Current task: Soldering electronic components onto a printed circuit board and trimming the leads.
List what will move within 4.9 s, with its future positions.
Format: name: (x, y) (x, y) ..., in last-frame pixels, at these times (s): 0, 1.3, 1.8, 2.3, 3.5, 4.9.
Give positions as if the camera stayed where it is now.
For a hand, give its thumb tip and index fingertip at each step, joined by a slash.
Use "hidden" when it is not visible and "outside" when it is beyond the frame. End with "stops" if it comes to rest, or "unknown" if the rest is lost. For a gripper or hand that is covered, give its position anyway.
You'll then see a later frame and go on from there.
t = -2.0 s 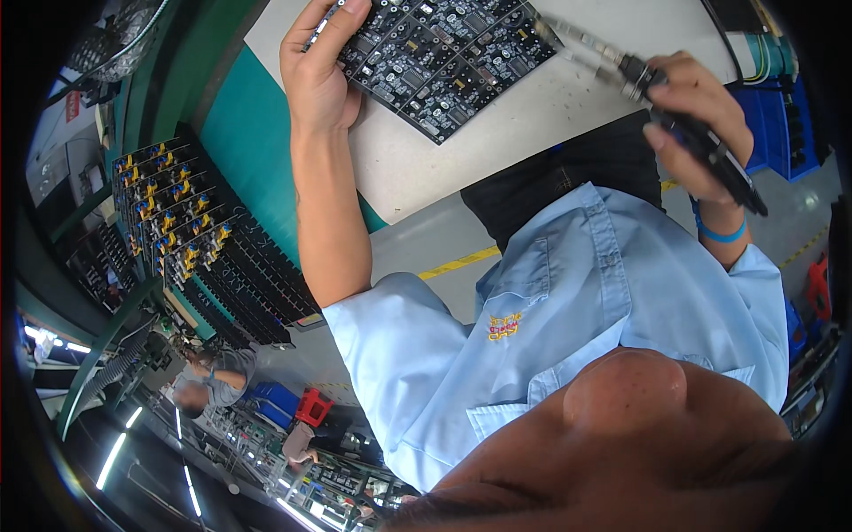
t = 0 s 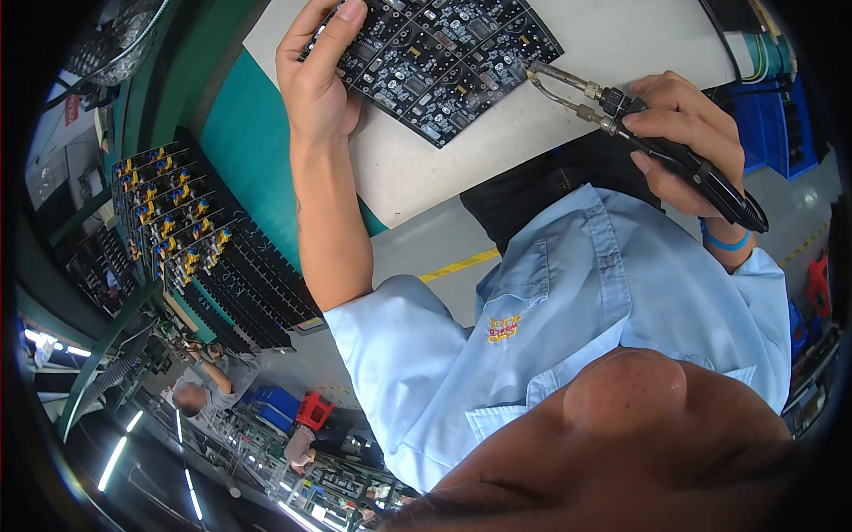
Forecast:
black soldering iron with solder feed tube: (652, 130) (666, 49) (649, 94) (641, 116) (698, 28) (683, 20)
right hand: (644, 160)/(629, 128) (640, 54)/(646, 10) (638, 115)/(631, 69) (630, 145)/(616, 108) (668, 28)/outside (655, 33)/outside

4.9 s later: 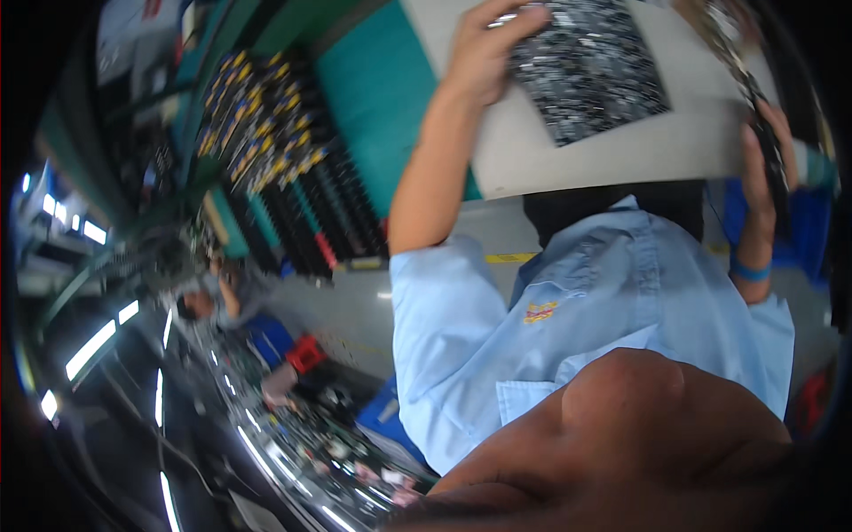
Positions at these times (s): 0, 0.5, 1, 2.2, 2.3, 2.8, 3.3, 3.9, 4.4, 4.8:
black soldering iron with solder feed tube: (759, 117) (731, 156) (703, 162) (708, 159) (707, 158) (718, 161) (766, 125) (705, 148) (714, 153) (753, 136)
left hand: (527, 19)/(532, 4) (513, 9)/outside (509, 7)/outside (502, 6)/outside (502, 6)/outside (510, 9)/outside (528, 13)/outside stops
right hand: (735, 119)/(743, 89) (717, 176)/(721, 140) (689, 179)/(683, 149) (694, 177)/(687, 144) (694, 176)/(688, 145) (706, 180)/(701, 146) (737, 132)/(754, 98) (693, 167)/(687, 133) (700, 172)/(697, 136) (727, 150)/(737, 114)

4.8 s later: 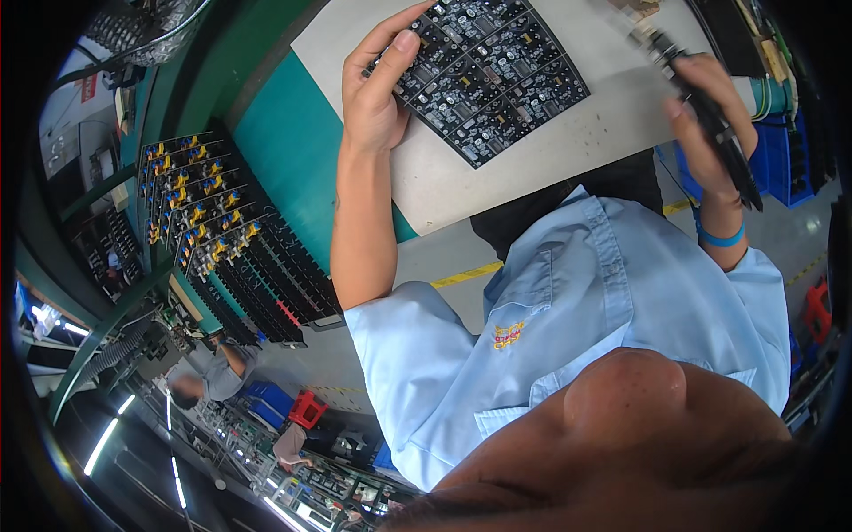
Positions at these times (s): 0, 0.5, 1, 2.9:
black soldering iron with solder feed tube: (690, 88) (662, 82) (649, 85) (633, 98)
left hand: (412, 34)/(427, 4) (414, 32)/(425, 4) (417, 38)/(425, 5) (434, 54)/(441, 7)
right hand: (664, 112)/(666, 69) (647, 103)/(651, 57) (628, 113)/(627, 70) (627, 122)/(608, 83)

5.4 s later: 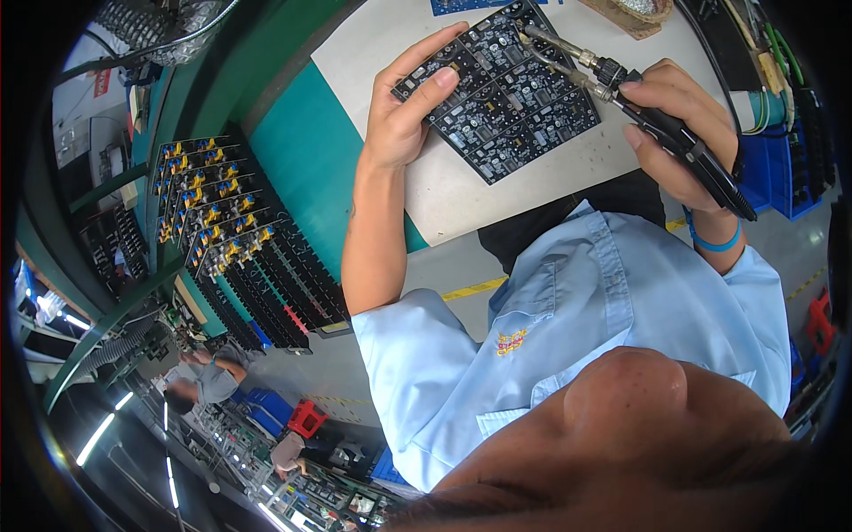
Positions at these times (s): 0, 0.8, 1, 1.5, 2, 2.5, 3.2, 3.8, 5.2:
black soldering iron with solder feed tube: (646, 109) (648, 111) (693, 97) (698, 92) (636, 112) (646, 114) (694, 83) (697, 85) (621, 181)
right hand: (638, 135)/(621, 94) (641, 135)/(623, 92) (668, 120)/(666, 77) (676, 103)/(691, 63) (626, 136)/(615, 98) (638, 131)/(625, 94) (672, 94)/(683, 58) (682, 94)/(689, 60) (614, 205)/(599, 176)

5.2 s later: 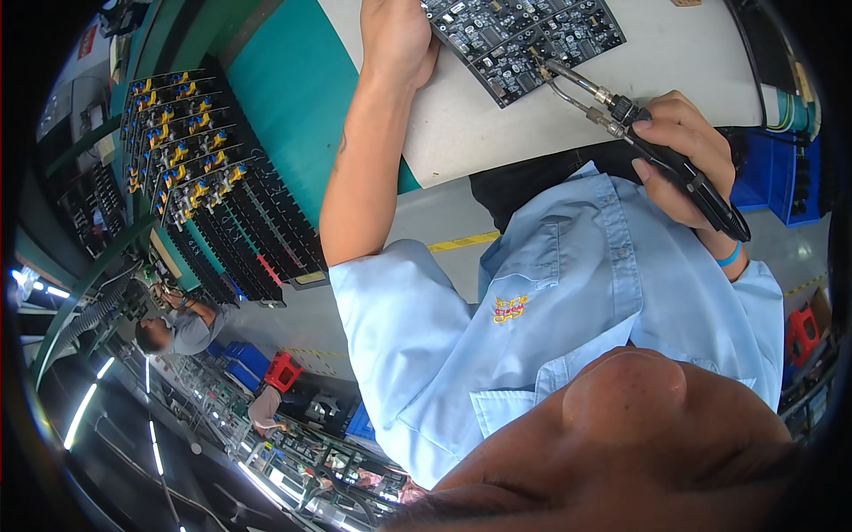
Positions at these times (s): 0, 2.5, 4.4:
black soldering iron with solder feed tube: (651, 140) (668, 134) (715, 87)
right hand: (638, 165)/(631, 128) (658, 155)/(649, 112) (689, 113)/(696, 69)

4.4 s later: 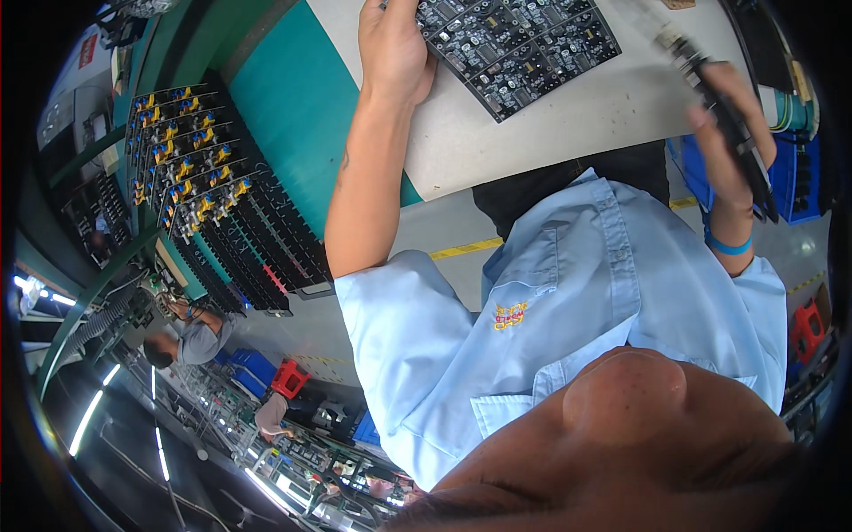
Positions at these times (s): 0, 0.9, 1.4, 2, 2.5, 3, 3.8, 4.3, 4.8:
black soldering iron with solder feed tube: (711, 93) (653, 106) (624, 117) (623, 116) (626, 115) (627, 119) (739, 51) (731, 54) (627, 111)
right hand: (685, 120)/(691, 75) (639, 133)/(632, 85) (622, 141)/(600, 102) (621, 142)/(598, 102) (623, 140)/(600, 101) (625, 144)/(601, 104) (709, 54)/(725, 25) (706, 56)/(732, 29) (620, 136)/(603, 94)

